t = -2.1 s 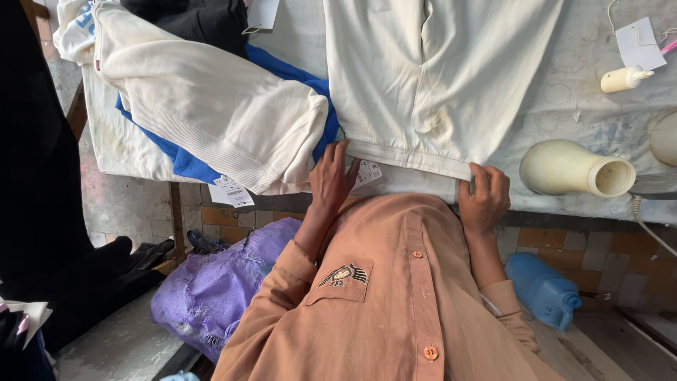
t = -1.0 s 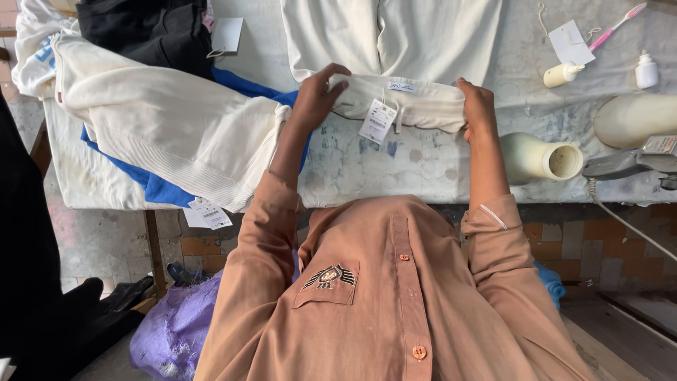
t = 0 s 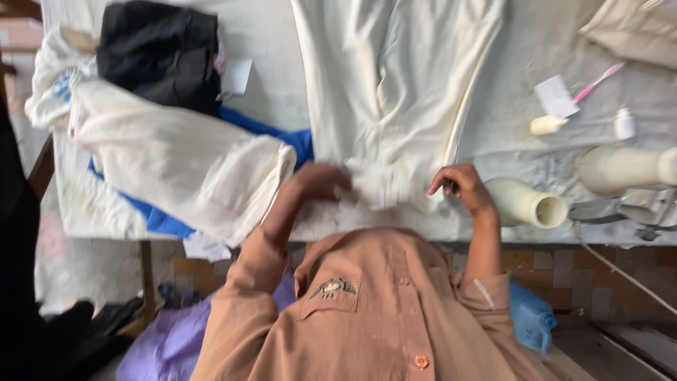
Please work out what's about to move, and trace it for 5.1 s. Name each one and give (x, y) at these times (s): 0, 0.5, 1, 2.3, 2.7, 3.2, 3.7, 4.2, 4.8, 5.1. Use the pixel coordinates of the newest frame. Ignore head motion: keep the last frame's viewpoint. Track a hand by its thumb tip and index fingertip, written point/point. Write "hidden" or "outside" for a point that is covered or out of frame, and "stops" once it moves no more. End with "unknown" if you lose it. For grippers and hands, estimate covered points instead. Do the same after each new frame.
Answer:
cream sweatpants: (394, 90) (399, 71) (408, 148) (387, 163) (428, 37) (405, 83) (464, 76) (482, 110) (460, 129) (467, 136)
left hand: (336, 199)/(347, 185) (325, 87)/(327, 37) (362, 147)/(346, 111) (339, 196)/(341, 160) outside (417, 194)/(425, 176) (527, 171)/(544, 152) (519, 232)/(527, 202) (503, 229)/(513, 224) (481, 229)/(491, 222)
right hand: (449, 168)/(435, 182) (466, 79)/(491, 59) (443, 180)/(474, 166) (457, 75)/(470, 64) (508, 127)/(503, 121) (439, 207)/(453, 188) (568, 162)/(569, 144) (559, 199)/(552, 191) (528, 222)/(532, 220) (519, 213)/(527, 213)

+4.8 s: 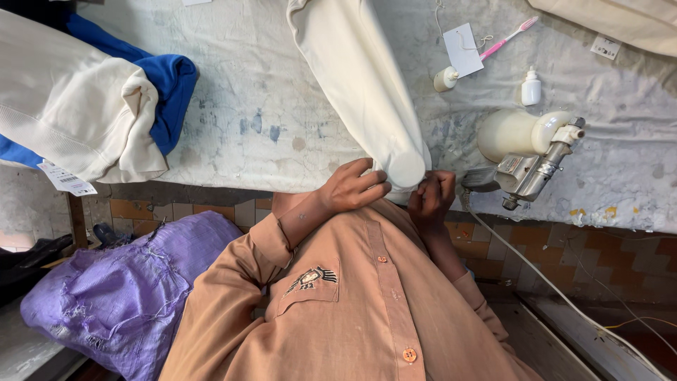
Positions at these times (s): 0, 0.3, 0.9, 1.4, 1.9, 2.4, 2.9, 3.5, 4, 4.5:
cream sweatpants: (354, 74) (366, 85) (368, 84) (371, 95) (379, 106) (379, 111) (370, 97) (376, 108) (386, 107) (385, 105)
left hand: (383, 188)/(389, 183) (368, 188)/(377, 181) (385, 147)/(388, 134) (371, 161)/(367, 149) (384, 178)/(375, 187) (373, 175)/(370, 185) (412, 199)/(408, 138) (375, 151)/(373, 156) (386, 166)/(385, 160) (386, 145)/(377, 150)
right hand: (423, 186)/(425, 183) (416, 176)/(422, 176) (429, 175)/(432, 161) (431, 171)/(432, 175) (430, 190)/(436, 193) (425, 184)/(430, 183) (410, 188)/(431, 154) (423, 180)/(425, 176) (421, 182)/(419, 174) (413, 181)/(413, 173)

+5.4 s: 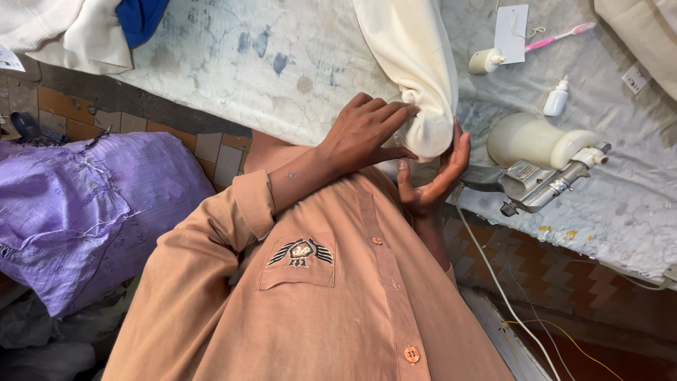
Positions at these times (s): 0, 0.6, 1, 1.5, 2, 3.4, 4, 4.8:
cream sweatpants: (413, 58) (412, 64) (412, 63) (413, 42) outside outside outside outside
left hand: (410, 158)/(412, 110) (396, 146)/(391, 117) (395, 150)/(396, 100) (404, 150)/(421, 92) (407, 165)/(441, 101) (380, 128)/(392, 125) (416, 161)/(461, 123) (416, 167)/(452, 122)
right hand: (403, 162)/(467, 134) (404, 153)/(451, 138) (400, 158)/(431, 133) (399, 158)/(461, 128) (387, 140)/(439, 113) (409, 154)/(412, 163) (421, 157)/(429, 147) (427, 143)/(431, 153)

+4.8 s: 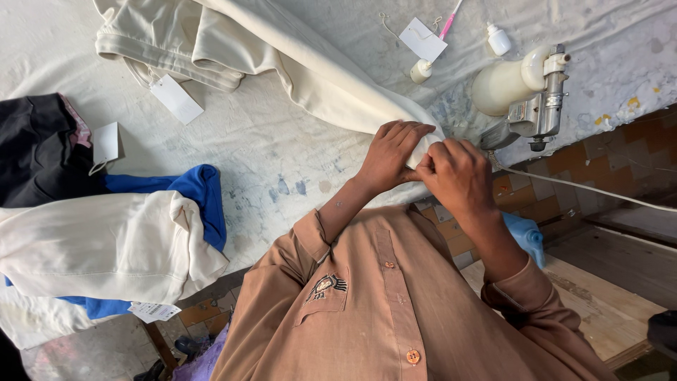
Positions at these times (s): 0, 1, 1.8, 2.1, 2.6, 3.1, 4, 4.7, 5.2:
cream sweatpants: (270, 53) (267, 52) (273, 57) (271, 52) (296, 71) (336, 93) (289, 83) (303, 88) (317, 96)
left hand: (435, 175)/(431, 128) (438, 178)/(430, 130) (414, 182)/(402, 127) (406, 183)/(392, 118) (421, 181)/(399, 137) (401, 176)/(401, 168) (302, 155)/(302, 152) (354, 167)/(310, 135) (357, 173)/(311, 140)
right hand: (427, 155)/(436, 159) (491, 148)/(493, 151) (422, 180)/(439, 138) (403, 176)/(428, 123) (400, 178)/(418, 128) (407, 186)/(423, 124) (318, 178)/(347, 132) (344, 206)/(344, 156) (354, 216)/(352, 168)

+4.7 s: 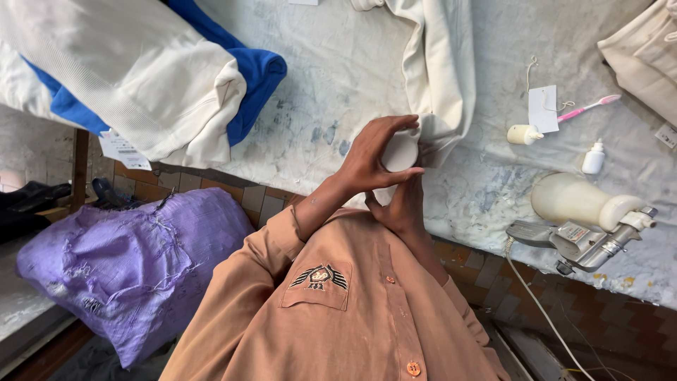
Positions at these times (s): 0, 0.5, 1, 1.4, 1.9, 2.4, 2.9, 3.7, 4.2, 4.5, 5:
cream sweatpants: (436, 69) (434, 82) (435, 81) (446, 77) (439, 56) outside outside outside outside stops
metal spray gun with plastic tank: (584, 222) (584, 222) (584, 222) (584, 222) (584, 222) (584, 222) (580, 222) (475, 241) (466, 250) stops
left hand: (421, 174)/(411, 117) (409, 177)/(399, 118) (397, 173)/(385, 121) (411, 180)/(399, 109) (414, 151)/(409, 117) (445, 66)/(435, 29) (460, 72)/(463, 22) (480, 97)/(486, 50) (486, 90)/(493, 38) (487, 90)/(493, 38) (492, 88)/(493, 36)
right hand: (370, 193)/(411, 154) (370, 207)/(406, 169) (369, 185)/(408, 122) (371, 164)/(405, 109) (462, 212)/(497, 212) (542, 223)/(556, 248) (547, 212)/(569, 218) (433, 245)/(451, 238) (423, 254)/(435, 248) stops

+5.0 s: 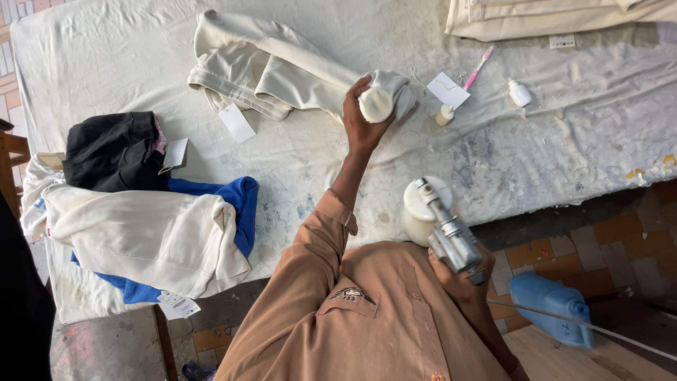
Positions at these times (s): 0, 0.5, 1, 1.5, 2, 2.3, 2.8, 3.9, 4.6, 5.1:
cream sweatpants: (291, 69) (286, 79) (286, 79) (286, 79) (284, 69) (288, 71) (290, 69) (299, 88) (299, 88) (294, 79)
metal spray gun with plastic tank: (441, 224) (483, 208) (483, 196) (483, 202) (471, 210) (435, 209) (428, 209) (535, 166) (526, 149) (526, 149)
left hand: (397, 108)/(367, 82) (284, 188)/(284, 177) (340, 161)/(351, 146) (340, 158)/(350, 157) (377, 111)/(349, 65) (388, 130)/(373, 89) (390, 126)/(372, 85) (347, 162)/(340, 142) (349, 161)/(345, 148) (357, 133)/(351, 123)
right hand: (433, 251)/(440, 238) (463, 234)/(476, 227) (472, 224)/(478, 220) (472, 229)/(479, 225) (457, 234)/(472, 228) (431, 238)/(442, 226) (423, 237)/(431, 226) (513, 182)/(537, 180) (494, 208)/(522, 208) (358, 158)/(384, 118)

